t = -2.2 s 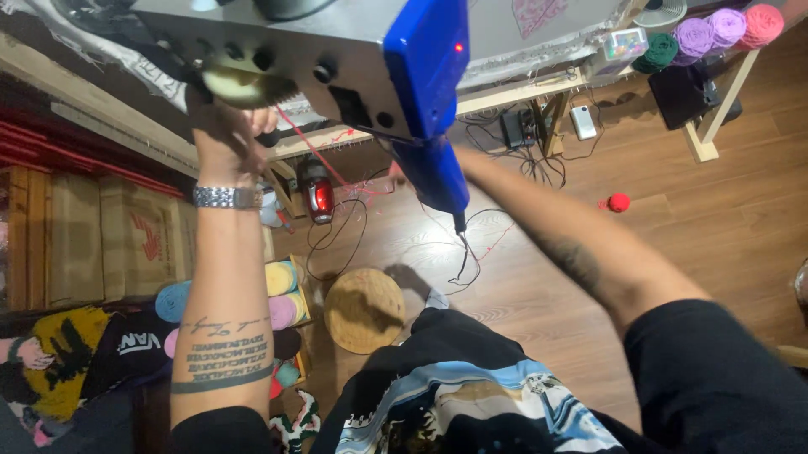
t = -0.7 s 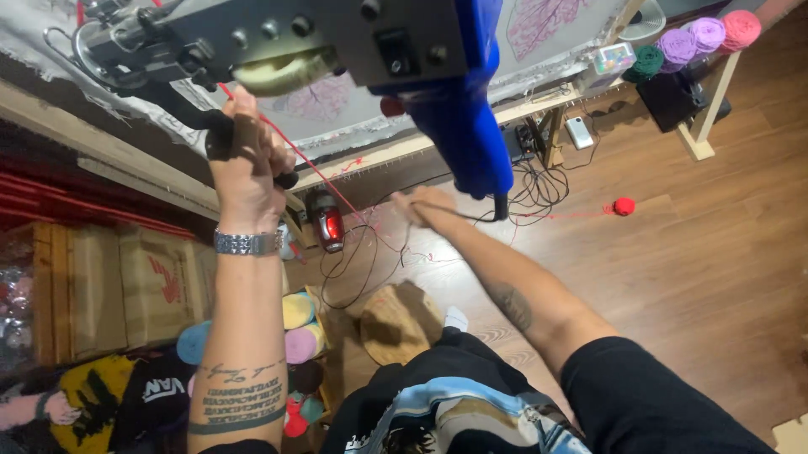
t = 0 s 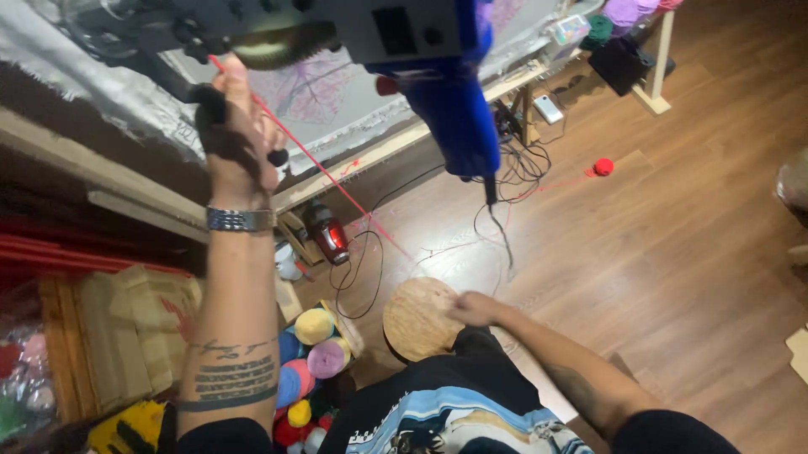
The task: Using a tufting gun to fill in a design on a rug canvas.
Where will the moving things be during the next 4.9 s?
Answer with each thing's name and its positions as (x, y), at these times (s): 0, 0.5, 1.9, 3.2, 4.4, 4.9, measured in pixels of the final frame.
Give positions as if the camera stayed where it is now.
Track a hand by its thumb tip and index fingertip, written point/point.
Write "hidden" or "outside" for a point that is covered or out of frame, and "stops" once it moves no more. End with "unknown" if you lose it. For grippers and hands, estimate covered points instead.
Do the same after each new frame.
blue and silver tufting gun: (341, 25) (362, 19) (360, 76) outside outside outside
red yarn strand: (360, 208) (445, 226) (507, 226) (399, 163) (292, 37) (285, 37)
black power cord: (508, 252) (482, 241) (517, 246) (485, 166) (362, 75) (350, 75)
left hand: (225, 66)/(250, 89) (250, 45)/(269, 80) (291, 103)/(314, 118) (319, 41)/(326, 55) outside outside
right hand: (456, 314)/(463, 313) (630, 380)/(630, 382) outside (467, 42)/(467, 36) outside outside

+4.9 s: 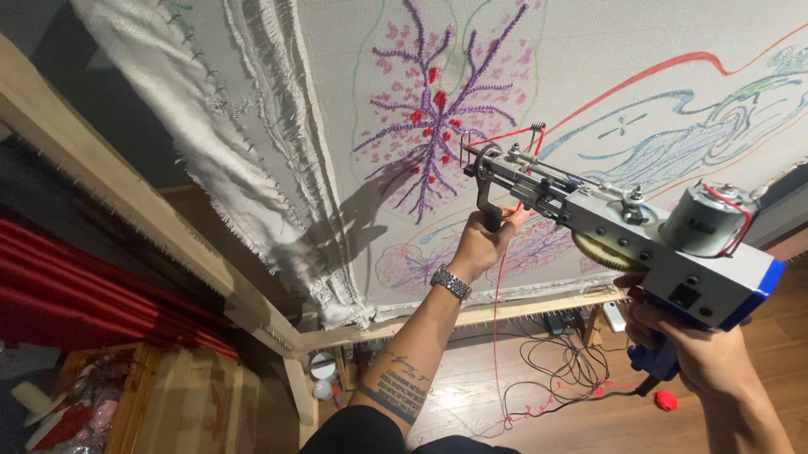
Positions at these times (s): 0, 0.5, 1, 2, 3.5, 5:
blue and silver tufting gun: (638, 242) (649, 243) (639, 209) (573, 177) (627, 172) (688, 223)
red yarn strand: (497, 309) (514, 310) (512, 292) (496, 279) (492, 281) (523, 318)
black power cord: (581, 404) (587, 409) (571, 400) (534, 389) (553, 386) (582, 429)
left hand: (516, 221)/(519, 218) (531, 219)/(534, 217) (515, 190)/(518, 179) (498, 154)/(493, 148) (500, 172)/(519, 154) (557, 209)/(557, 212)
right hand: (643, 315)/(635, 281) (650, 327)/(641, 285) (636, 307)/(628, 260) (570, 275)/(571, 236) (622, 282)/(610, 230) (683, 325)/(676, 287)

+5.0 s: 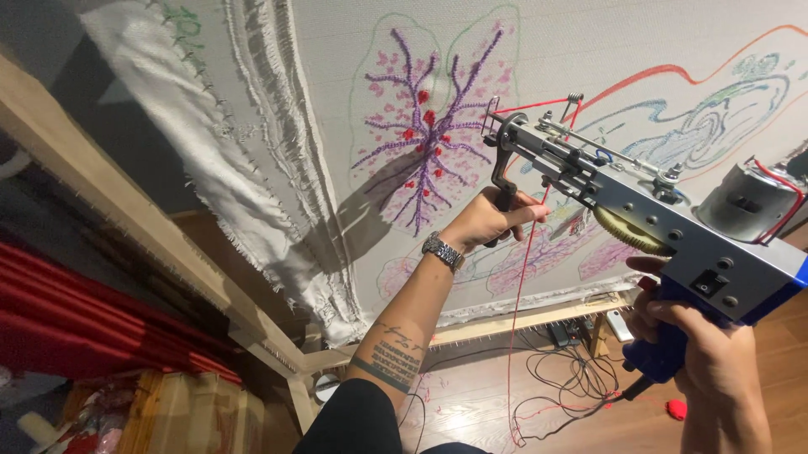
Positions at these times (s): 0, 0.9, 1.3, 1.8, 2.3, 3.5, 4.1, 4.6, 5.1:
blue and silver tufting gun: (656, 217) (648, 211) (613, 194) (562, 188) (584, 185) (653, 208) (642, 198) (594, 186) (596, 182)
red yarn strand: (515, 315) (510, 311) (506, 296) (497, 288) (496, 276) (511, 304) (523, 301) (508, 289) (518, 282)
black power cord: (574, 416) (572, 412) (551, 407) (521, 387) (539, 390) (585, 413) (579, 407) (544, 389) (548, 387)
left hand: (539, 211)/(541, 215) (539, 210)/(537, 205) (533, 186)/(533, 180) (512, 165)/(504, 156) (522, 163)/(513, 153) (551, 207)/(554, 209) (545, 194)/(551, 194) (527, 168)/(530, 167) (530, 162)/(530, 157)
right hand: (659, 310)/(651, 276) (649, 302)/(647, 260) (609, 281)/(613, 243) (555, 265)/(554, 246) (582, 268)/(581, 240) (660, 306)/(656, 258) (646, 294)/(640, 243) (594, 266)/(597, 235) (594, 264)/(604, 229)

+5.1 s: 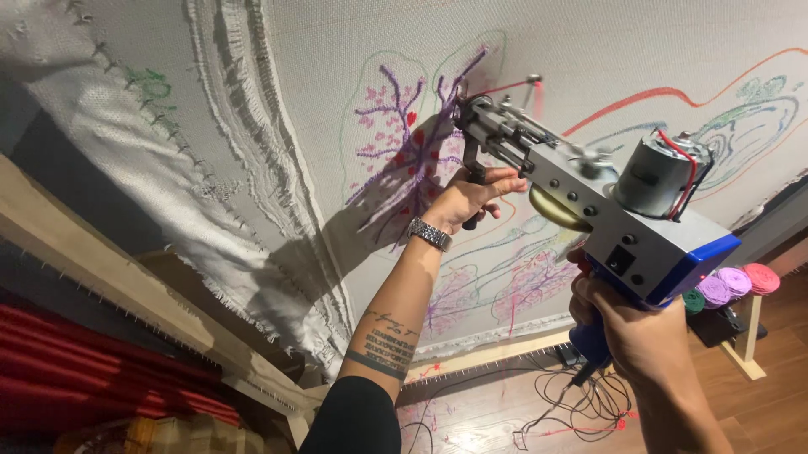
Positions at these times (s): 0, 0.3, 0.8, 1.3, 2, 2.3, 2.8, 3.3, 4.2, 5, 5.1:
blue and silver tufting gun: (585, 202) (597, 195) (662, 210) (670, 214) (636, 212) (597, 203) (583, 208) (592, 198) (696, 206) (655, 215) (653, 213)
red yarn strand: (513, 303) (504, 309) (514, 321) (530, 326) (517, 318) (524, 314) (502, 302) (509, 292) (539, 309) (519, 319) (522, 320)
black power cord: (545, 414) (552, 413) (594, 429) (600, 434) (588, 431) (564, 422) (544, 407) (546, 403) (600, 427) (592, 426) (593, 425)
left hand: (519, 182)/(520, 177) (524, 183)/(528, 177) (544, 203)/(555, 201) (555, 212)/(559, 214) (542, 216)/(546, 211) (531, 195)/(530, 189) (520, 187)/(519, 186) (521, 178)/(526, 174) (562, 201)/(573, 203) (550, 219)/(555, 215) (549, 216)/(554, 213)
right hand: (585, 286)/(594, 251) (600, 285)/(608, 247) (672, 310)/(667, 272) (683, 317)/(674, 279) (649, 307)/(643, 267) (607, 292)/(607, 254) (585, 290)/(590, 254) (596, 286)/(604, 243) (707, 321)/(675, 264) (671, 316)/(656, 271) (662, 309)/(650, 269)

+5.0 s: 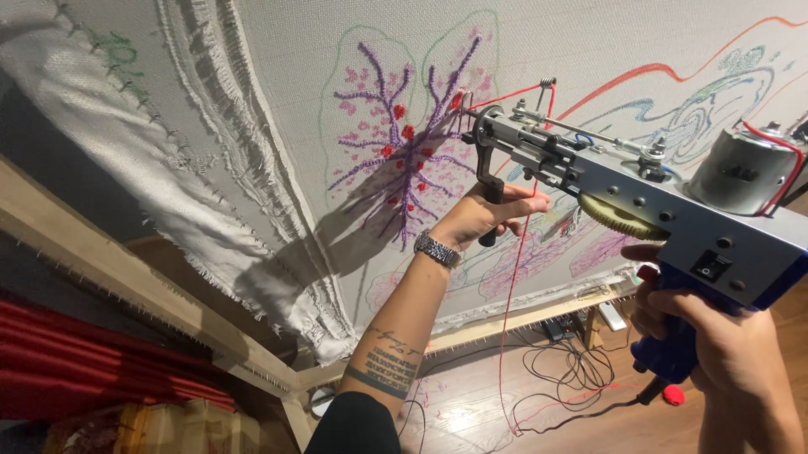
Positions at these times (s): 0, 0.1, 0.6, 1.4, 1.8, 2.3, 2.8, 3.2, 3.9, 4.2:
blue and silver tufting gun: (644, 199) (641, 198) (558, 196) (571, 193) (580, 188) (586, 194) (586, 192) (577, 191) (646, 207) (659, 212)
red yarn strand: (508, 309) (510, 310) (498, 298) (494, 290) (509, 284) (503, 279) (498, 282) (503, 285) (517, 310) (519, 313)
black power cord: (581, 416) (582, 415) (553, 395) (524, 398) (493, 410) (480, 414) (493, 409) (501, 411) (579, 439) (574, 443)
left hand: (536, 206)/(542, 201) (536, 203)/(541, 199) (511, 174)/(509, 169) (497, 173)/(494, 174) (492, 165)/(493, 179) (486, 169)/(491, 173) (493, 164)/(495, 175) (495, 161)/(496, 169) (537, 201)/(545, 188) (535, 190)/(540, 179)
right hand: (660, 303)/(645, 257) (651, 297)/(639, 255) (585, 285)/(579, 246) (567, 284)/(564, 246) (554, 278)/(537, 240) (547, 284)/(537, 251) (554, 283)/(536, 245) (553, 287)/(545, 254) (650, 317)/(641, 274) (660, 331)/(645, 263)

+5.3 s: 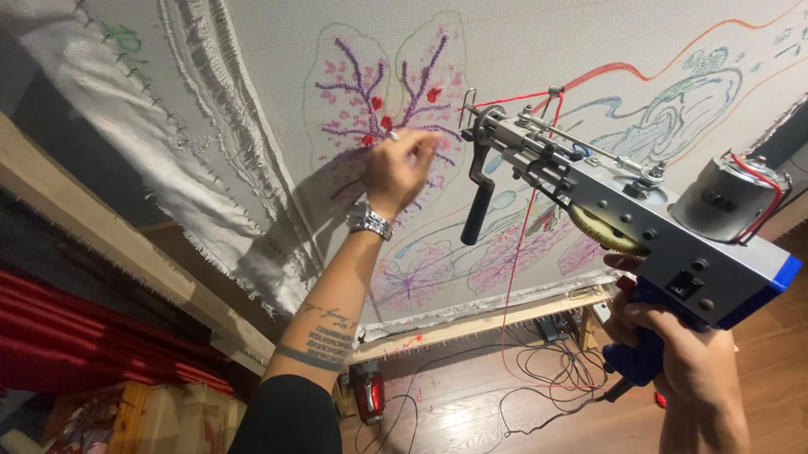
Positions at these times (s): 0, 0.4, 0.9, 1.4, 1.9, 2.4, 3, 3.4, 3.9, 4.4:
blue and silver tufting gun: (634, 218) (618, 214) (612, 213) (601, 205) (602, 209) (588, 195) (540, 185) (547, 183) (622, 198) (646, 201)
red yarn strand: (508, 300) (504, 308) (496, 308) (490, 306) (487, 306) (491, 304) (480, 286) (491, 270) (505, 286) (502, 292)
black power cord: (545, 422) (548, 422) (542, 424) (536, 416) (538, 417) (531, 411) (512, 386) (510, 376) (554, 391) (560, 398)
left hand: (435, 138)/(438, 139) (512, 210)/(520, 190) (514, 213)/(516, 212) (509, 212)/(509, 215) (505, 215)/(507, 219) (512, 205)/(507, 200) (494, 173)/(488, 167) (496, 166)/(493, 157) (523, 189)/(531, 188) (530, 194)/(532, 193)
right hand: (635, 313)/(629, 268) (617, 309)/(608, 266) (614, 313)/(600, 260) (602, 300)/(589, 253) (604, 305)/(594, 256) (589, 290)/(578, 243) (551, 263)/(551, 219) (557, 263)/(552, 215) (626, 291)/(624, 260) (645, 299)/(641, 263)

